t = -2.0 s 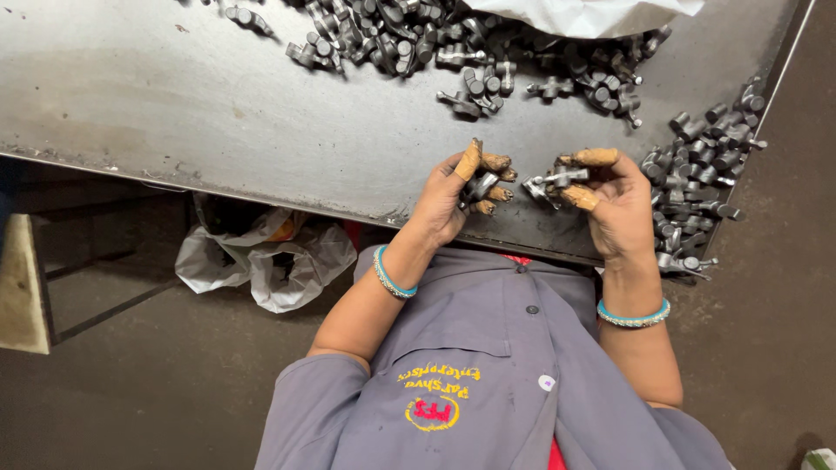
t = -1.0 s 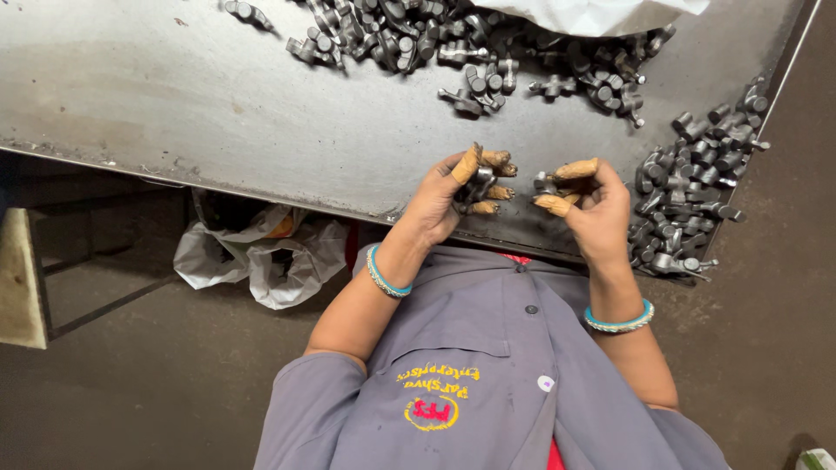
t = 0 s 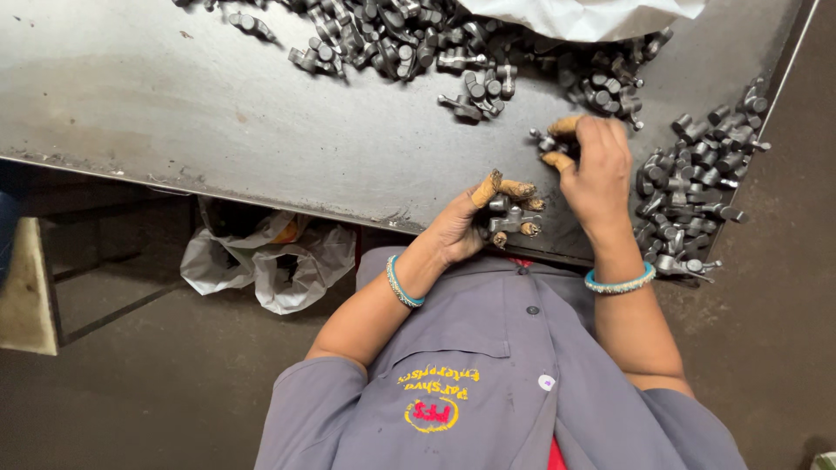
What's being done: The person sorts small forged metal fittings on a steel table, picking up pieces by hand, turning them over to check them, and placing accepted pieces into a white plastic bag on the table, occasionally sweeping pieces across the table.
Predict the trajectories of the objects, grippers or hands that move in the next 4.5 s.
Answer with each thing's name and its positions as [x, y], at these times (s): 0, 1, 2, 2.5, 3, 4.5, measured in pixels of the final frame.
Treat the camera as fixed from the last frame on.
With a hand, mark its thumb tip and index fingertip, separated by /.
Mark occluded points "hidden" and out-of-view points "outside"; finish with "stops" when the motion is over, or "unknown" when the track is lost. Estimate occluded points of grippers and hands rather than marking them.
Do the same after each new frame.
handful of metal fittings: [504, 218] [503, 214] [504, 212] [530, 156] hidden hidden
forged metal fitting: hidden hidden hidden hidden [550, 129] [561, 151]
left hand: [492, 175]/[524, 189] [491, 168]/[533, 187] [488, 170]/[529, 180] [499, 102]/[561, 111] outside [505, 152]/[528, 160]
right hand: [547, 155]/[564, 134] [537, 97]/[559, 65] [575, 174]/[571, 157] [599, 93]/[617, 65] [569, 144]/[573, 128] [564, 183]/[573, 163]

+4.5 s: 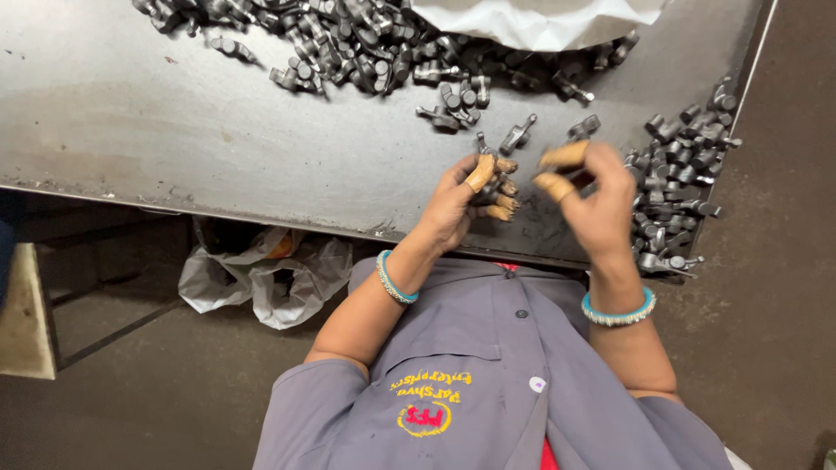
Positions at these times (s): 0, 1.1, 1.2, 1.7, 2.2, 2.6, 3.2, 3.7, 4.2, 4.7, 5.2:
forged metal fitting: [517, 134] [517, 134] [517, 134] [535, 173] [562, 186] hidden hidden hidden hidden hidden hidden
forged metal fitting: [483, 145] [483, 145] [483, 145] [483, 145] [483, 145] [483, 145] [548, 169] [481, 203] hidden hidden hidden
forged metal fitting: [584, 128] [548, 195] [528, 201] hidden hidden hidden hidden hidden hidden hidden hidden
handful of metal fittings: [489, 189] [488, 184] [478, 195] [454, 183] [474, 182] [479, 216] [469, 205] [484, 208] [473, 207] [462, 202] [493, 208]
forged metal fitting: hidden hidden hidden hidden hidden hidden hidden hidden [526, 145] [534, 164] [517, 195]
left hand: [489, 159]/[512, 166] [513, 183]/[505, 158] [499, 176]/[504, 172] [482, 184]/[479, 153] [504, 186]/[499, 156] [480, 168]/[509, 171] [470, 166]/[495, 162] [483, 159]/[518, 164] [470, 162]/[502, 167] [458, 160]/[493, 161] [480, 163]/[522, 168]
right hand: [548, 187]/[556, 167] [564, 195]/[552, 178] [543, 211]/[539, 187] [542, 185]/[542, 164] [584, 189]/[587, 169] [526, 171]/[531, 156] [574, 162]/[562, 152] [526, 125]/[534, 100] [528, 161]/[530, 144] [539, 177]/[551, 154] [550, 162]/[547, 147]

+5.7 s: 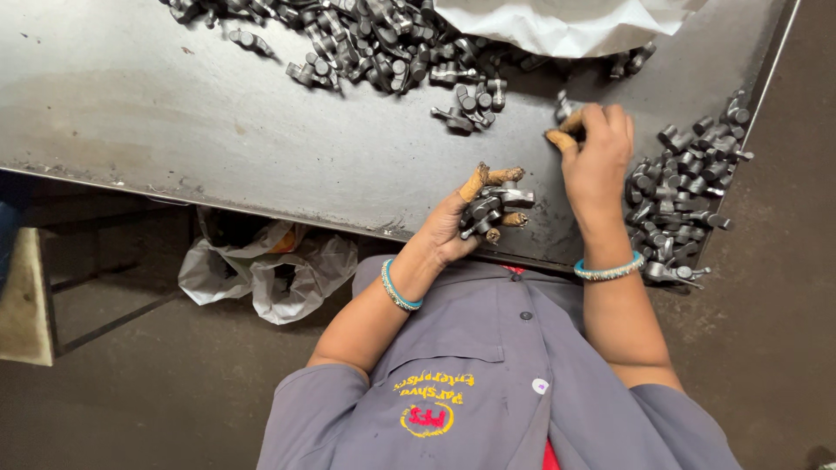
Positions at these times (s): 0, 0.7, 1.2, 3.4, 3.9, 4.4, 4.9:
handful of metal fittings: [489, 211] [481, 203] [458, 197] hidden hidden hidden hidden
forged metal fitting: [513, 197] [503, 192] [477, 180] hidden hidden hidden hidden
forged metal fitting: [568, 115] [557, 187] [523, 187] hidden hidden hidden hidden
heap of metal fittings: [385, 46] [385, 46] [385, 46] [380, 13] [413, 70] [454, 139] [436, 129]
left hand: [477, 167]/[517, 174] [462, 165]/[504, 168] [438, 157]/[478, 158] outside [369, 65]/[344, 22] outside outside
right hand: [548, 133]/[574, 125] [528, 202]/[557, 181] [511, 199]/[532, 174] [539, 210]/[549, 141] [522, 205]/[531, 138] [538, 209]/[547, 144] [519, 215]/[536, 140]

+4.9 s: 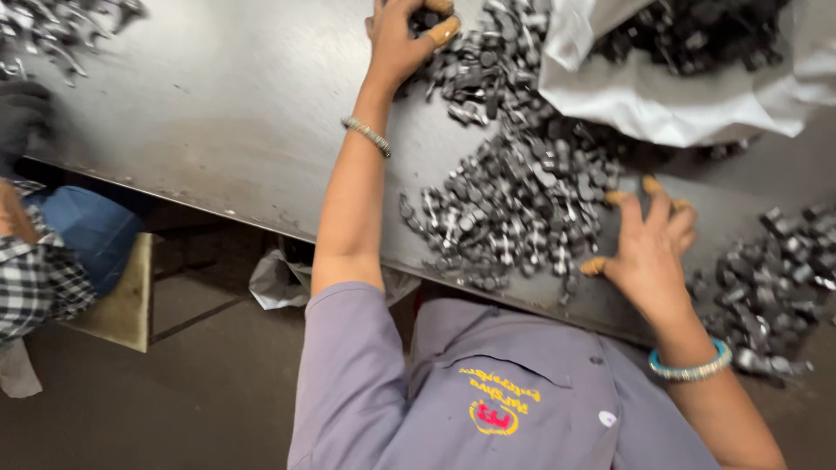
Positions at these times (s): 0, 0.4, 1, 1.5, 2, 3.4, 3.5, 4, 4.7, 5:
heap of metal fittings: [509, 176] [505, 189] [526, 186] [563, 156] [562, 164] stops
forged metal fitting: hidden hidden hidden [664, 213] [612, 252] hidden hidden hidden hidden hidden
handful of metal fittings: hidden hidden hidden hidden hidden [536, 241] [530, 241] [520, 228] [571, 255] [550, 258]
forged metal fitting: hidden hidden hidden hidden hidden [588, 235] [590, 249] [593, 264] [634, 262] [560, 255]
left hand: [471, 26]/[455, 11] [441, 209]/[397, 124] [512, 268]/[460, 189] [568, 220]/[518, 139] [560, 230]/[538, 169] [557, 233]/[563, 236] [561, 240]/[559, 232] [542, 237]/[531, 218] [581, 265]/[577, 242] [549, 214]/[577, 237]
right hand: [587, 269]/[614, 197] [581, 262]/[598, 228] [562, 260]/[587, 233] [634, 228]/[663, 206] [632, 261]/[637, 237] [603, 255]/[601, 235] [601, 267]/[606, 247] [589, 275]/[608, 256] [651, 266]/[650, 249] [617, 262]/[619, 237]

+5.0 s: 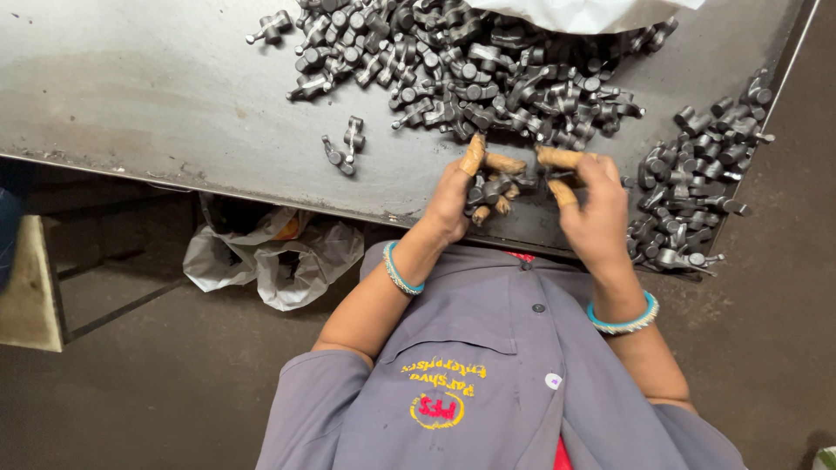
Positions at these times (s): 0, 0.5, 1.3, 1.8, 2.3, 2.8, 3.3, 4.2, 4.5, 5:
handful of metal fittings: [487, 192] [468, 195] [508, 196] [485, 194] [482, 189] [517, 206] [506, 179] [499, 193] [500, 210] [474, 191]
forged metal fitting: hidden [554, 199] [580, 200] [492, 184] hidden hidden hidden hidden hidden hidden
forged metal fitting: hidden [535, 174] [535, 174] [535, 174] [564, 188] [546, 196] hidden hidden hidden hidden
forged metal fitting: hidden hidden hidden hidden hidden hidden [572, 159] [554, 192] [557, 194] [548, 198]
left hand: [481, 145]/[512, 168] [498, 214]/[501, 183] [531, 195]/[540, 176] [479, 145]/[516, 167] [475, 147]/[506, 161] [510, 167]/[542, 179] [526, 183]/[516, 174] [528, 211]/[516, 192] [520, 188]/[530, 197] [470, 145]/[507, 165]
right hand: [551, 188]/[551, 162] [559, 215]/[574, 192] [599, 193]/[585, 183] [545, 189]/[568, 170] [577, 186]/[580, 170] [571, 185]/[573, 167] [549, 163]/[577, 134] [578, 181]/[585, 169] [587, 184]/[591, 173] [533, 209]/[556, 180]

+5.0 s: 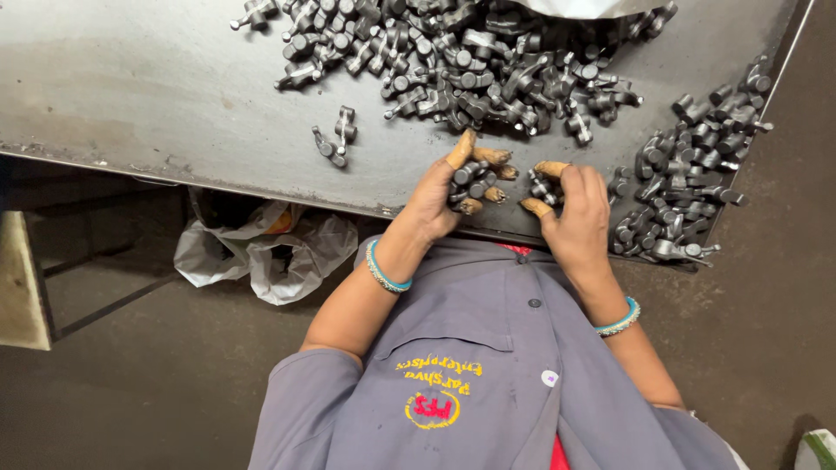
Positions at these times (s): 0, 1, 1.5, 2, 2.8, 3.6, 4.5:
handful of metal fittings: [469, 183] [505, 209] [491, 195] [492, 190] [492, 181] [481, 179] [465, 175]
forged metal fitting: [579, 124] [581, 126] [569, 162] [512, 177] hidden hidden hidden
forged metal fitting: hidden hidden hidden hidden hidden [564, 165] [548, 161]
left hand: [465, 136]/[502, 156] [497, 157]/[541, 180] [479, 147]/[525, 163] [479, 138]/[525, 154] [472, 133]/[517, 138] [463, 138]/[504, 140] [442, 139]/[482, 132]
right hand: [529, 200]/[551, 171] [568, 145]/[594, 119] [579, 177]/[595, 156] [545, 192]/[555, 181] [531, 141]/[539, 114] [579, 172]/[569, 152] [535, 171]/[555, 146]

